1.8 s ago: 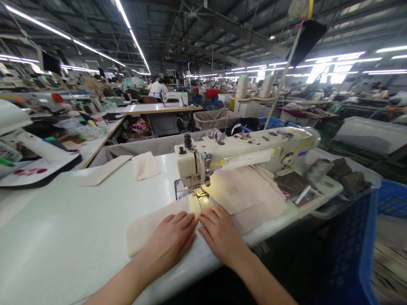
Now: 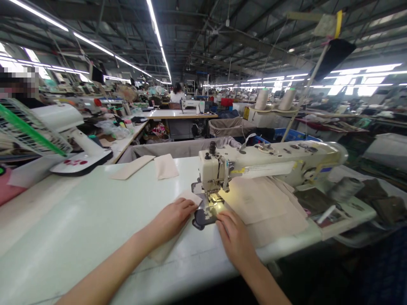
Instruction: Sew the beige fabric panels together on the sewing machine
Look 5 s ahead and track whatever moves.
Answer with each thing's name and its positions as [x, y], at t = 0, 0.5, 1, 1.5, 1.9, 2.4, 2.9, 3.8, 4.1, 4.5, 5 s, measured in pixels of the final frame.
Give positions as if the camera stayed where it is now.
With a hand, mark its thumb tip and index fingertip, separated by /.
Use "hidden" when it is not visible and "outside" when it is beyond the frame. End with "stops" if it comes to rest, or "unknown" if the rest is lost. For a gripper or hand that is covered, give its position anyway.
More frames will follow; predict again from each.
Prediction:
beige fabric panel: [174, 228] [185, 227] [185, 226] [183, 227] [183, 229] [183, 229] [184, 228] [184, 216] [188, 216] [186, 217] [183, 215]
left hand: [188, 212]/[197, 209] [171, 213]/[166, 216] [194, 214]/[199, 200] [197, 217]/[197, 200] [198, 216]/[198, 201] [202, 226]/[198, 200] [202, 226]/[198, 200] [207, 214]/[212, 207] [190, 215]/[195, 199] [192, 218]/[199, 202] [209, 216]/[214, 206]
right hand: [220, 221]/[215, 217] [224, 237]/[210, 233] [214, 214]/[208, 204] [209, 234]/[208, 205] [212, 226]/[209, 207] [213, 234]/[208, 204] [217, 232]/[210, 227] [227, 223]/[213, 218] [192, 244]/[190, 220] [211, 233]/[210, 213] [212, 231]/[210, 218]

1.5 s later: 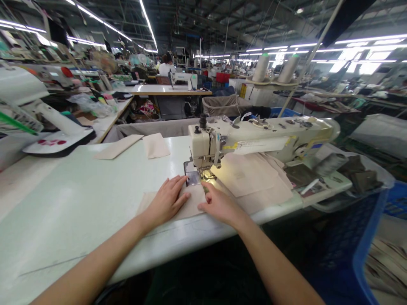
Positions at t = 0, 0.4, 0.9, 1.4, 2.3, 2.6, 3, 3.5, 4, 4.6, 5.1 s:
beige fabric panel: [174, 203] [174, 205] [173, 206] [174, 205] [175, 193] [180, 193] [177, 193] [175, 192] [173, 191] [175, 189] [175, 179]
left hand: [188, 194]/[188, 179] [189, 193]/[189, 180] [194, 202]/[189, 178] [193, 201]/[189, 179] [198, 191]/[204, 184] [181, 193]/[186, 178] [183, 195]/[190, 180] [200, 192]/[205, 184] [199, 192]/[204, 183] [200, 198]/[206, 190] [200, 194]/[205, 191]
right hand: [200, 208]/[200, 183] [203, 201]/[200, 184] [204, 208]/[199, 182] [208, 206]/[201, 202] [217, 198]/[204, 194] [184, 217]/[181, 196] [202, 207]/[201, 190] [203, 205]/[201, 195] [203, 203]/[200, 192] [204, 207]/[201, 195] [202, 197]/[199, 188]

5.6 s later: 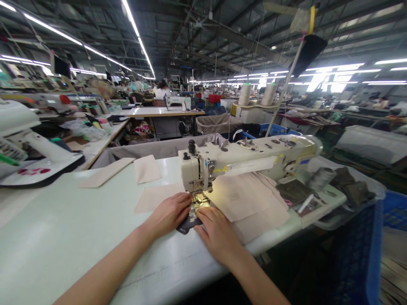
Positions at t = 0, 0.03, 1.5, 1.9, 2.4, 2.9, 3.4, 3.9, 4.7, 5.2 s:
beige fabric panel: [163, 197] [163, 197] [197, 253] [193, 239] [190, 221] [173, 193] [167, 175] stops
beige fabric panel: [240, 197] [240, 197] [240, 197] [240, 197] [240, 197] [237, 198] [217, 235] [176, 267] [175, 238] [178, 235]
left hand: [191, 207]/[197, 203] [190, 208]/[197, 203] [193, 216]/[198, 212] [192, 214]/[196, 208] [189, 206]/[193, 200] [182, 217]/[185, 207] [186, 234]/[201, 215] [141, 290]/[161, 268] [153, 242]/[149, 251] [155, 240]/[150, 246]
right hand: [196, 226]/[194, 215] [196, 227]/[194, 216] [197, 233]/[196, 225] [195, 227]/[194, 220] [195, 218]/[192, 217] [228, 213]/[228, 217] [201, 276]/[203, 251] [214, 273]/[197, 263] [205, 234]/[203, 233] [206, 231]/[202, 231]

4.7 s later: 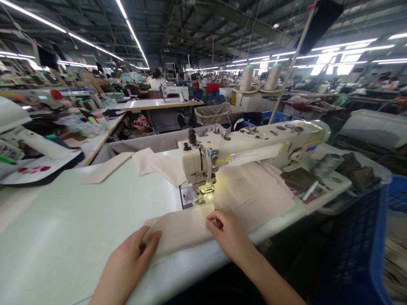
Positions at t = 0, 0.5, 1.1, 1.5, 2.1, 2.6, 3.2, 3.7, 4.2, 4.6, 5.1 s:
beige fabric panel: [180, 230] [182, 228] [184, 233] [183, 233] [184, 232] [182, 230] [187, 226] [182, 206] [186, 194] [186, 192] [187, 188]
left hand: [158, 234]/[155, 242] [160, 232]/[156, 237] [149, 232]/[146, 220] [149, 230]/[146, 219] [149, 230]/[148, 216] [152, 238]/[162, 226] [164, 241]/[163, 224] [169, 194]/[176, 188] [190, 183]/[193, 178] [189, 184]/[192, 177] [190, 190]/[191, 191]
right hand: [209, 224]/[207, 223] [210, 221]/[206, 221] [211, 223]/[210, 223] [211, 223]/[210, 223] [211, 223]/[208, 224] [212, 221]/[207, 221] [211, 221]/[206, 224] [199, 230]/[199, 222] [195, 221]/[196, 212] [196, 220]/[196, 212] [197, 216]/[197, 210]

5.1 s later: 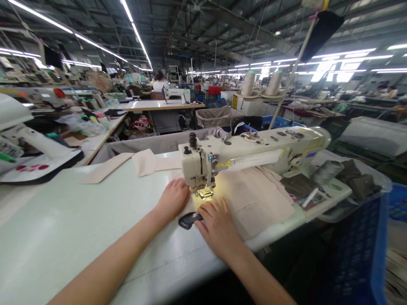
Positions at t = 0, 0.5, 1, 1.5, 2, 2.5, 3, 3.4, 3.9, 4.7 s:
beige fabric panel: [186, 191] [181, 187] [179, 178] [178, 178] [163, 226] [164, 224] [164, 223] [164, 215] [163, 201] [165, 201]
left hand: [190, 193]/[191, 194] [194, 214]/[200, 209] [190, 204]/[197, 197] [190, 203]/[196, 195] [192, 212]/[198, 213] [191, 214]/[199, 204] [193, 216]/[201, 211] [197, 222]/[202, 216] [192, 203]/[198, 200] [184, 197]/[196, 198]
right hand: [196, 220]/[195, 214] [196, 218]/[194, 209] [196, 219]/[195, 213] [197, 220]/[193, 213] [198, 221]/[195, 213] [199, 225]/[196, 218] [199, 226]/[196, 217] [200, 219]/[197, 213] [196, 215]/[195, 205] [202, 220]/[196, 212]

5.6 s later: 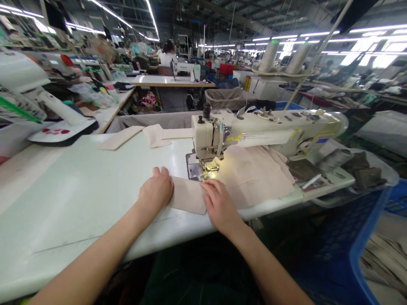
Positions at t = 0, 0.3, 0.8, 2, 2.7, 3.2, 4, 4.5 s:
beige fabric panel: [180, 195] [181, 195] [179, 195] [173, 182] [173, 182] [174, 172] [173, 162] [170, 175]
left hand: [167, 178]/[164, 176] [168, 179]/[163, 179] [164, 181]/[161, 181] [198, 179]/[204, 175] [198, 181]/[203, 178] [201, 184]/[205, 183] [197, 173]/[203, 170] [197, 177]/[199, 173]
right hand: [207, 193]/[198, 185] [213, 185]/[207, 177] [200, 203]/[196, 200] [205, 187]/[202, 185] [206, 188]/[203, 185] [205, 185]/[203, 180] stops

